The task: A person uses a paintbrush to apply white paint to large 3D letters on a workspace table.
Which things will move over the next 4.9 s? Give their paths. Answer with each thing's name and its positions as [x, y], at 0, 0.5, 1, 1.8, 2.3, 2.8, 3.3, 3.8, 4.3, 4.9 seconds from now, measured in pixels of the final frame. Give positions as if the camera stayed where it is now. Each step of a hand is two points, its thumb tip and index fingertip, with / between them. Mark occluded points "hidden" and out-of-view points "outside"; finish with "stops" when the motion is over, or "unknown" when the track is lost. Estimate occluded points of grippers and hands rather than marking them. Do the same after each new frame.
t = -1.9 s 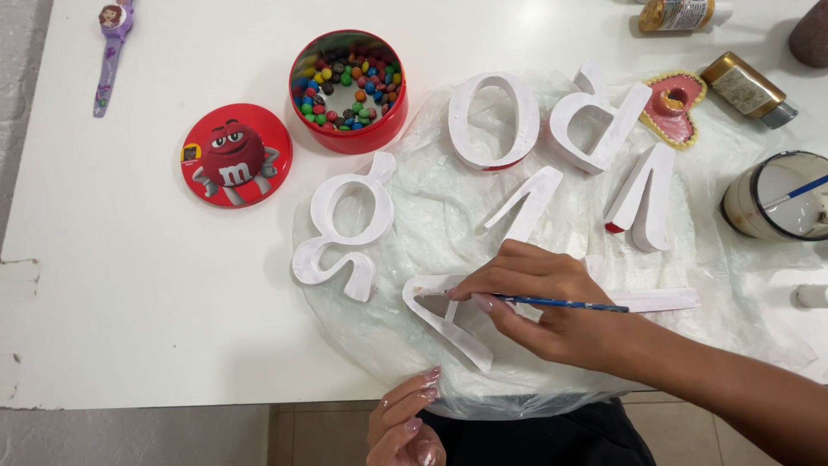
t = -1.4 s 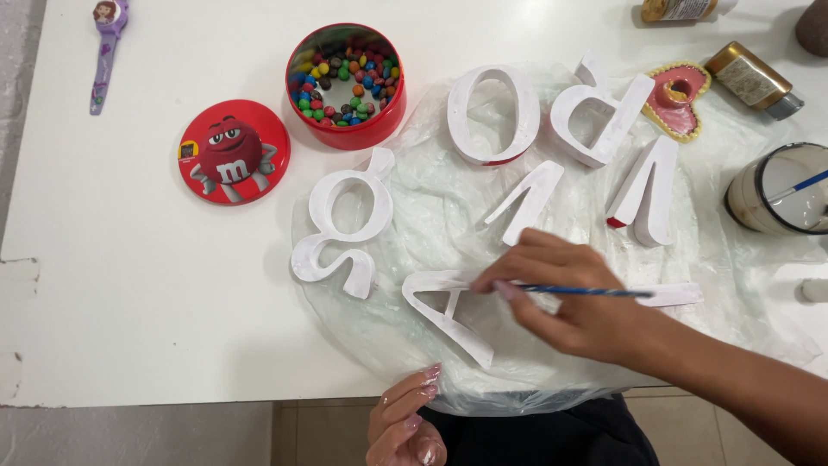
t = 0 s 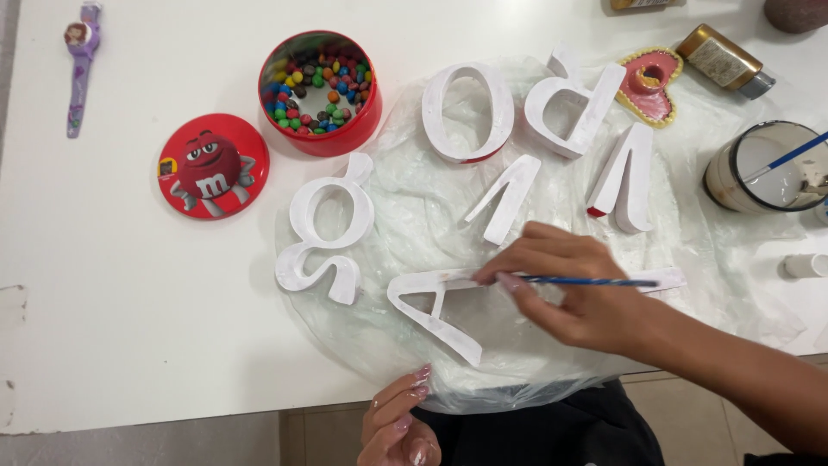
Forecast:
blue paint-stained paintbrush: [551, 280] [546, 291] [550, 296] [585, 269] [502, 294] [493, 298] [478, 331] [532, 372] [547, 386] [525, 403]
right hand: [502, 277]/[479, 278] [499, 289]/[475, 287] [506, 293]/[483, 293] [525, 264]/[505, 269] [447, 293]/[423, 293] [445, 295]/[428, 304] [432, 329]/[411, 324] [481, 353]/[458, 352] [490, 367]/[455, 350] [478, 374]/[456, 367]

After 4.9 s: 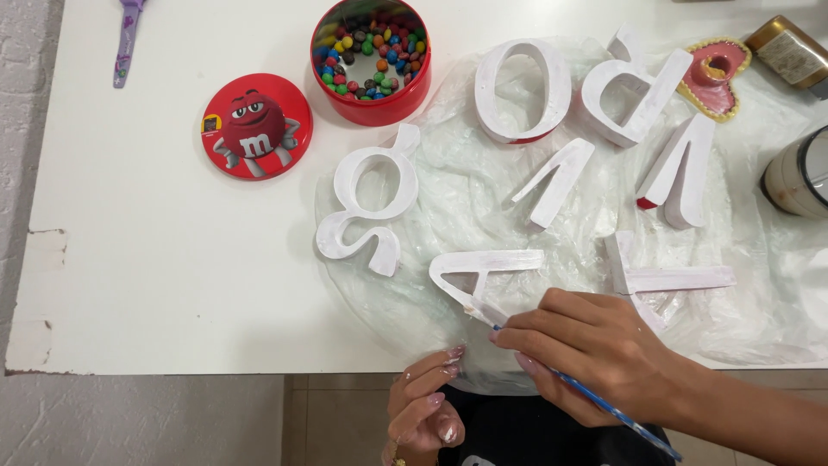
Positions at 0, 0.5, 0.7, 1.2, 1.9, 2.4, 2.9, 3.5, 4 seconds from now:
blue paint-stained paintbrush: [572, 382] [616, 417] [634, 413] [634, 405] [609, 371] [618, 369] [608, 361] [618, 365] outside
left hand: [445, 430]/[434, 401] [444, 426]/[432, 398] [446, 425]/[434, 396] [444, 426]/[432, 399] [447, 425]/[432, 400] [446, 426]/[431, 400] [445, 424]/[431, 399] [447, 426]/[432, 399] [458, 414]/[449, 391]
right hand: [523, 350]/[500, 341] [581, 384]/[560, 379] [609, 395]/[569, 381] [595, 376]/[565, 372] [555, 348]/[521, 335] [561, 341]/[526, 331] [548, 340]/[517, 334] [566, 343]/[541, 344] outside/[824, 273]

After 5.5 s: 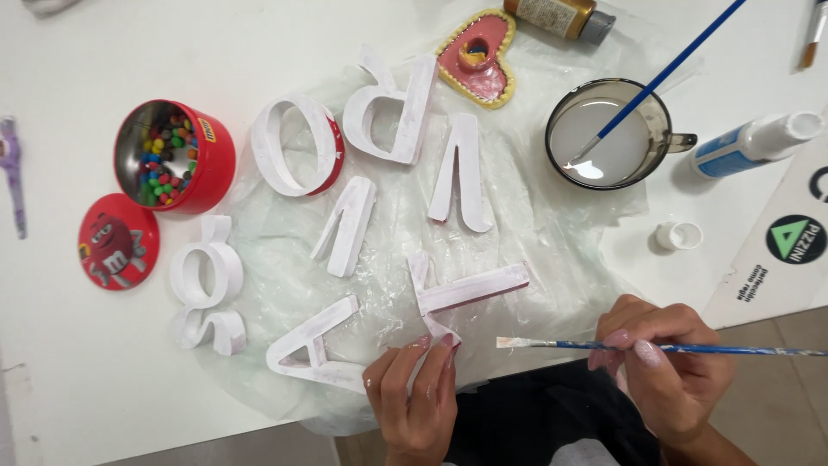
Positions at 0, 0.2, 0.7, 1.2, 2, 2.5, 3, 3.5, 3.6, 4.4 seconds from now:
blue paint-stained paintbrush: [662, 348] [649, 354] [537, 406] [536, 416] [506, 423] [522, 430] [554, 432] [563, 414] [579, 403] [564, 424]
white and red 3D letter T: [455, 295] [445, 302] [446, 334] [446, 350] [427, 347] [435, 348] [438, 351] [439, 354] [442, 355] [446, 357]
left hand: [451, 340]/[443, 344] [433, 352]/[419, 355] [435, 376]/[407, 383] [435, 399]/[400, 406] [431, 404]/[389, 417] [432, 405]/[394, 421] [432, 405]/[396, 419] [435, 408]/[399, 425] [436, 409]/[401, 425] [434, 413]/[407, 424]
right hand: [637, 340]/[615, 339] [636, 344]/[615, 343] [546, 409]/[515, 393] [542, 412]/[508, 401] [528, 430]/[498, 424] [518, 427]/[488, 419] [528, 417]/[498, 418] [538, 409]/[507, 406] [541, 402]/[508, 398] [531, 419]/[497, 415]

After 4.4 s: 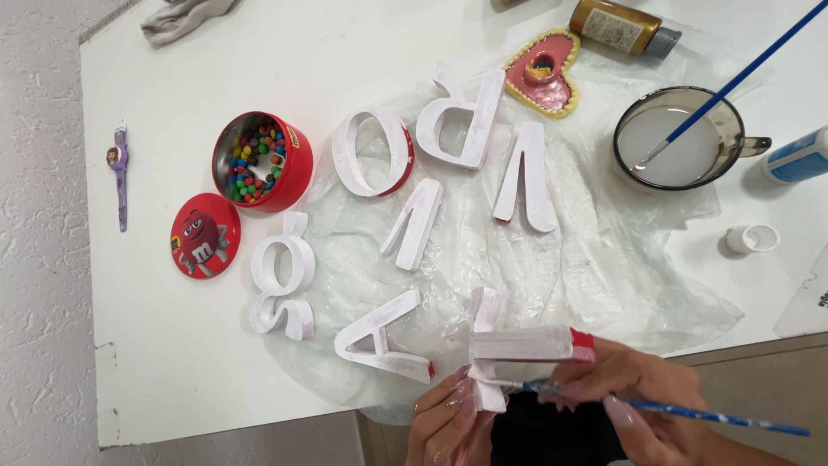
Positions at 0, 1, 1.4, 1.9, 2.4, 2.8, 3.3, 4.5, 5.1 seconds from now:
blue paint-stained paintbrush: [643, 404] [657, 388] [655, 391] [660, 406] [657, 395] [607, 441] [611, 430] outside outside
white and red 3D letter T: [512, 347] [510, 351] [509, 351] [510, 351] [511, 348] [509, 345] [522, 345] [495, 291] [501, 289]
left hand: [499, 401]/[475, 407] [498, 401]/[473, 411] [490, 403]/[472, 410] [493, 404]/[475, 410] [496, 401]/[475, 409] [493, 392]/[477, 403] [504, 391]/[500, 404] [509, 345]/[494, 354] [769, 309]/[746, 252]
right hand: [608, 398]/[572, 395] [630, 378]/[597, 381] [633, 374]/[597, 384] [641, 388]/[601, 390] [633, 386]/[595, 389] [650, 440]/[607, 433] [640, 433]/[599, 426] outside outside

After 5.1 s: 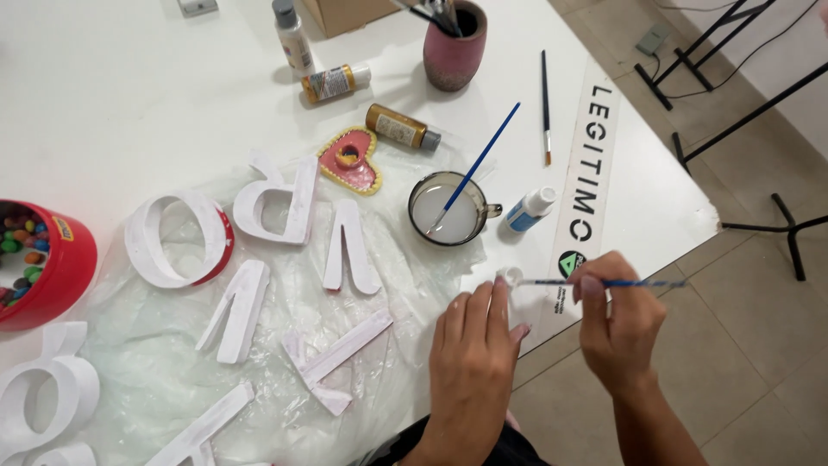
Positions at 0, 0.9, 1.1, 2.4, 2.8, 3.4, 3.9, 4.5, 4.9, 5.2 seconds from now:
blue paint-stained paintbrush: [600, 282] [642, 360] [671, 373] [557, 253] [426, 351] [443, 379] [453, 350] [439, 341] [421, 354] [438, 343]
small white paint bottle cap: [510, 278] [539, 311] [521, 323] outside outside outside outside [283, 414] [286, 417] [291, 414]
left hand: [521, 320]/[498, 282] [537, 317]/[530, 294] [517, 327]/[508, 305] outside outside outside outside/[295, 460] [308, 424]/[253, 442] [308, 429]/[256, 450] [313, 428]/[262, 447]
right hand: [589, 272]/[574, 281] [627, 353]/[605, 347] [678, 375]/[640, 361] [557, 248]/[536, 244] [433, 345]/[412, 350] [434, 371]/[413, 360] [424, 351]/[417, 340] [404, 345]/[397, 342] [390, 358]/[379, 354] [404, 347]/[396, 344]

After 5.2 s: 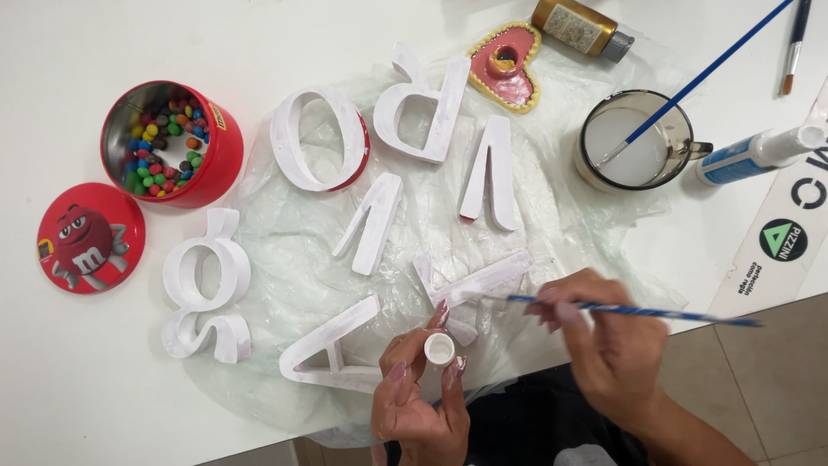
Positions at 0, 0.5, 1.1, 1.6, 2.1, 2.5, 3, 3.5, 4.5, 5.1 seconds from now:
blue paint-stained paintbrush: [605, 308] [573, 378] [570, 386] [571, 385] [575, 386] [589, 389] [592, 375] [587, 382] [581, 380] [595, 372]
left hand: [446, 361]/[406, 372] [449, 356]/[407, 366] [454, 357]/[414, 365] [455, 359]/[417, 365] [458, 357]/[419, 364] [460, 356]/[423, 360] [460, 354]/[425, 356] stops
right hand: [560, 303]/[548, 297] [536, 358]/[528, 350] [532, 359]/[518, 348] [532, 356]/[518, 346] [537, 356]/[523, 345] [540, 357]/[527, 347] [552, 342]/[537, 336] [551, 349]/[538, 341] [546, 353]/[528, 345] [560, 343]/[544, 336]

